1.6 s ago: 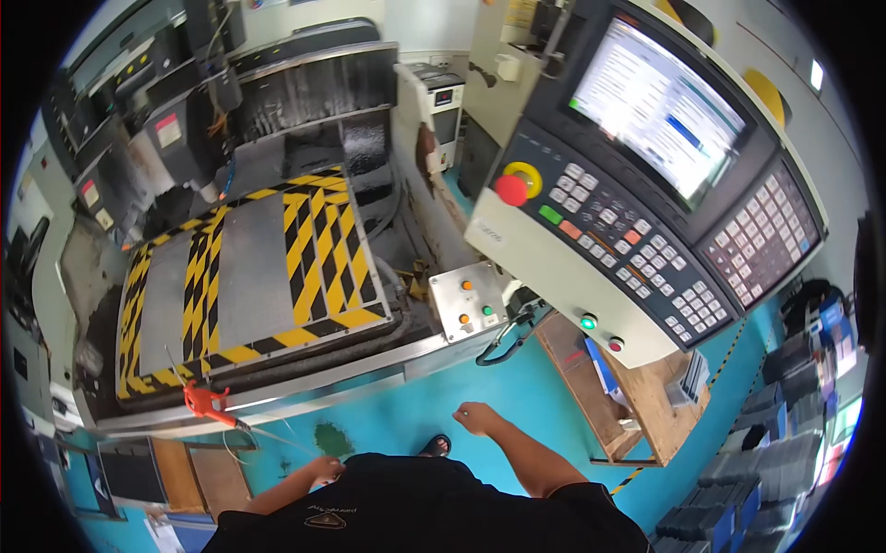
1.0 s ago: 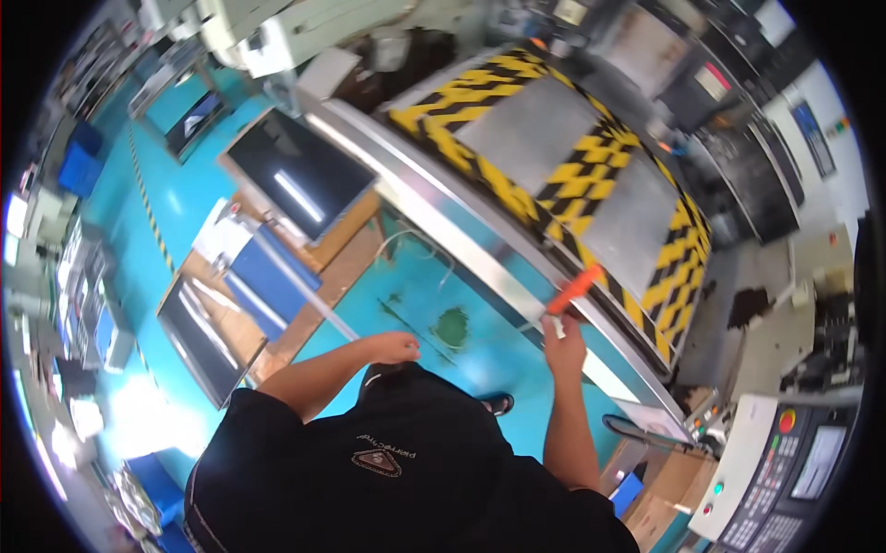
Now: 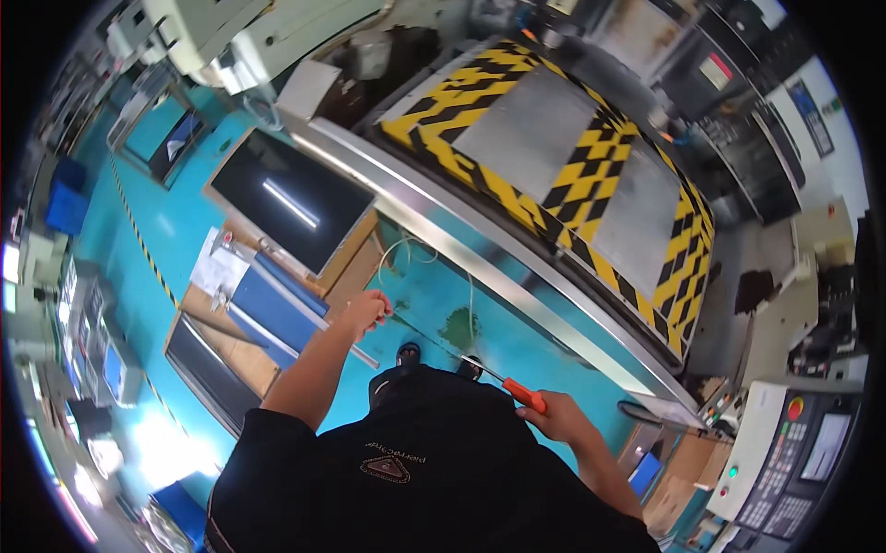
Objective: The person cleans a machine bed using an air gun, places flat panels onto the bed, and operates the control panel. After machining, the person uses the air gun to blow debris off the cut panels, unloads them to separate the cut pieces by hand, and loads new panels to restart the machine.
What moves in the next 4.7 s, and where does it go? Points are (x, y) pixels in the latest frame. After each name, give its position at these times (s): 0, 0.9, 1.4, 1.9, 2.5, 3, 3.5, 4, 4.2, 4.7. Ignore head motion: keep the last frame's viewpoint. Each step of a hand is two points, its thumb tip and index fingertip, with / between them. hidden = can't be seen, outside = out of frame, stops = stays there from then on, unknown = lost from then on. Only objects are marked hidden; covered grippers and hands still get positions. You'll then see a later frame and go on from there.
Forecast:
orange air gun: (525, 395) (511, 212) (609, 263) (670, 294) (640, 202) (660, 249) (572, 182) (585, 148) (610, 173) (535, 238)
left hand: (382, 309)/(387, 306) (390, 281)/(394, 277) (387, 296)/(390, 294) (375, 301)/(376, 300) (378, 300)/(379, 299) (364, 313)/(368, 313) (377, 302)/(381, 304) (370, 314)/(369, 315) (371, 314)/(370, 315) (376, 310)/(376, 312)
right hand: (520, 412)/(532, 405) (506, 238)/(528, 245) (593, 315)/(609, 330) (639, 324)/(634, 344) (629, 203)/(626, 221) (643, 266)/(646, 283) (562, 196)/(566, 210) (572, 156)/(582, 170) (599, 181)/(607, 195) (534, 270)/(553, 265)

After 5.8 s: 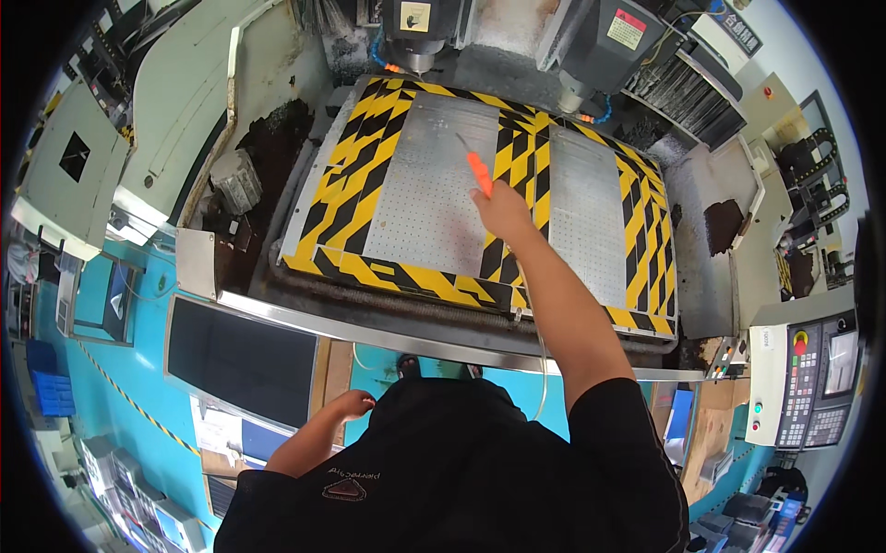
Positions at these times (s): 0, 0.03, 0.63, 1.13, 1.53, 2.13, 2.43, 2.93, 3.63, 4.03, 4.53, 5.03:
orange air gun: (480, 173) (487, 172) (645, 256) (470, 380) (363, 386) (504, 276) (548, 213) (654, 286) (687, 375) stops
glossy black flat panel: (241, 359) (241, 359) (241, 359) (241, 359) (245, 357) (245, 359) (238, 360) (195, 378) (591, 266) (589, 220) stops
left hand: (372, 405)/(374, 405) (372, 406)/(373, 406) (359, 399)/(358, 397) (307, 398)/(283, 384) (274, 397)/(263, 413) (261, 398)/(264, 417) (245, 397)/(250, 405) (193, 429)/(198, 413) (548, 265)/(550, 267) (551, 232)/(544, 238) (547, 232)/(535, 237) (531, 266)/(541, 243)
right hand: (475, 195)/(495, 200) (478, 192)/(497, 198) (634, 256)/(630, 265) (486, 398)/(497, 379) (380, 401)/(397, 379) (500, 301)/(520, 299) (542, 232)/(556, 239) (643, 296)/(644, 300) (629, 314)/(620, 305) (623, 263)/(619, 256) (615, 263)/(610, 258) (613, 263)/(608, 259)

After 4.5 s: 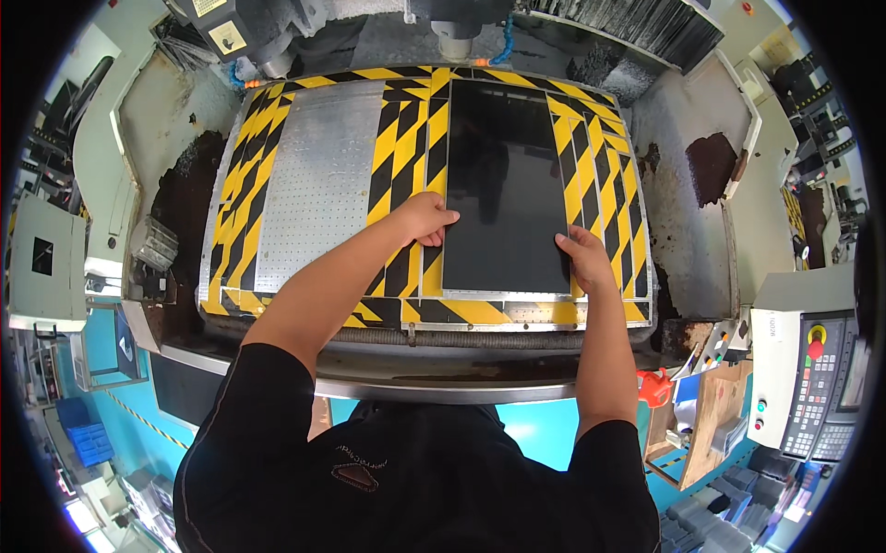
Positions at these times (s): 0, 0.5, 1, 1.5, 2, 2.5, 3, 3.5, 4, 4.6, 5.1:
glossy black flat panel: (188, 390) (188, 390) (188, 390) (188, 390) (188, 390) (188, 390) (188, 390) (205, 397) (199, 401) (193, 409) (114, 423)
left hand: (457, 213)/(445, 222) (437, 260)/(447, 230) (440, 276)/(454, 237) (442, 278)/(454, 238) (440, 276)/(453, 236) (437, 277)/(452, 236) (198, 365)/(183, 354) (225, 417)/(220, 422) (243, 416)/(250, 430) (218, 422)/(225, 423) (164, 439)/(159, 407)
right hand: (559, 235)/(555, 228) (557, 235)/(553, 229) (559, 237)/(558, 229) (557, 238)/(556, 231) (558, 233)/(557, 229) (542, 246)/(570, 220) (538, 252)/(570, 219) (540, 251)/(572, 219) (559, 246)/(583, 233) (559, 261)/(574, 241) (452, 307)/(452, 283)

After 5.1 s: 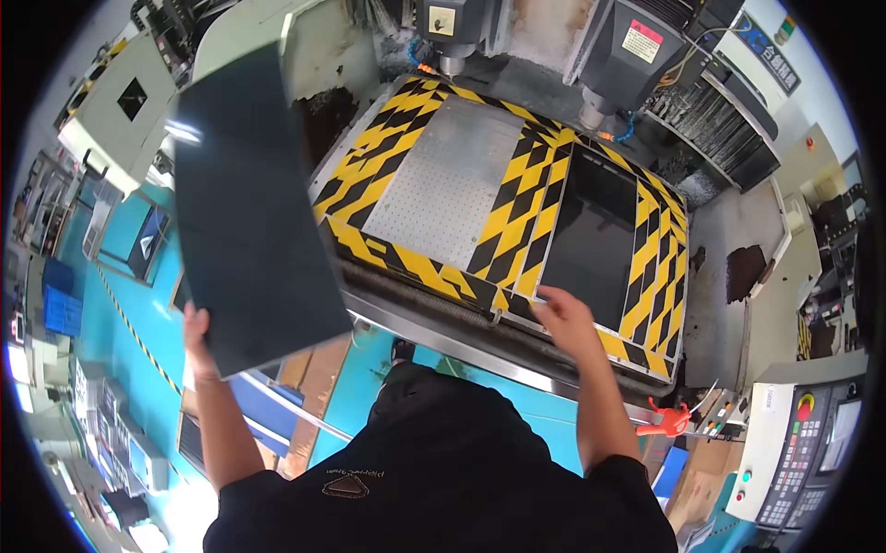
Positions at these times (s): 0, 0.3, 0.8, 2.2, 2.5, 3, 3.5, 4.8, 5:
glossy black flat panel: (252, 214) (410, 208) (444, 188) (450, 176) (451, 177) (457, 186) (450, 180) stops
left hand: (203, 313)/(212, 283) (339, 245)/(357, 234) (390, 215)/(386, 224) (373, 239)/(399, 202) (375, 240)/(403, 201) unknown
right hand: (538, 307)/(541, 290) (476, 263)/(468, 267) (489, 242)/(495, 237) (487, 231)/(494, 236) (489, 230)/(495, 235) (489, 232)/(495, 236) (509, 241)/(523, 244) (640, 433)/(635, 423) (630, 433)/(627, 423)

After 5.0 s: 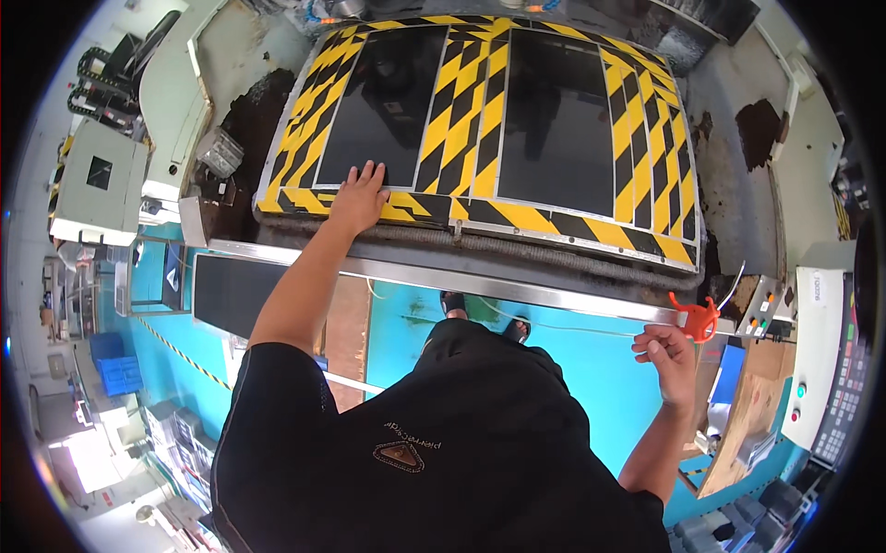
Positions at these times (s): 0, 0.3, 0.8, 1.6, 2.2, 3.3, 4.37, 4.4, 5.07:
right hand: (650, 342)/(647, 329) (644, 334)/(640, 321) (644, 328)/(641, 314) (754, 273)/(777, 283) (731, 299)/(759, 304) (734, 295)/(764, 307) unknown

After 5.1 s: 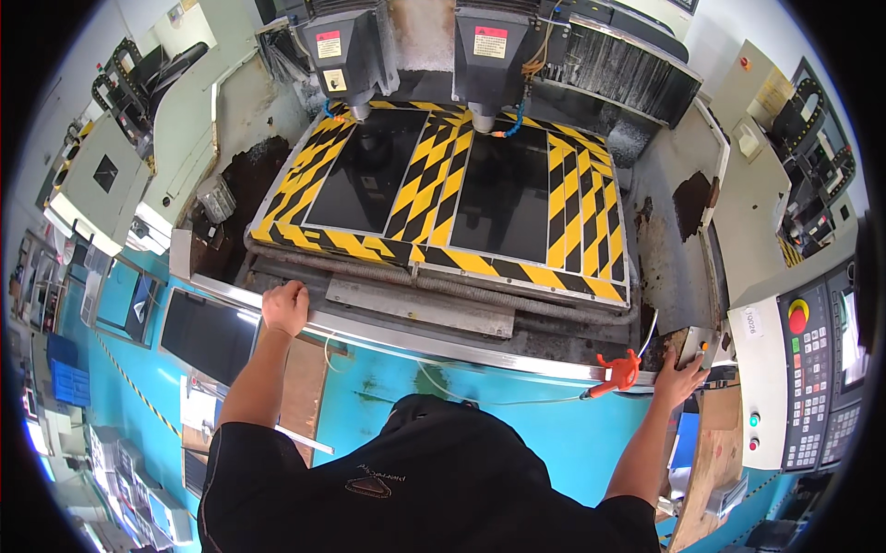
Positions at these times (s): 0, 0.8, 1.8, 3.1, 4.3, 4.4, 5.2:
left hand: (304, 289)/(303, 290) (297, 313)/(295, 314) (287, 350)/(285, 350) (279, 380)/(278, 379) (276, 396)/(275, 393) unknown

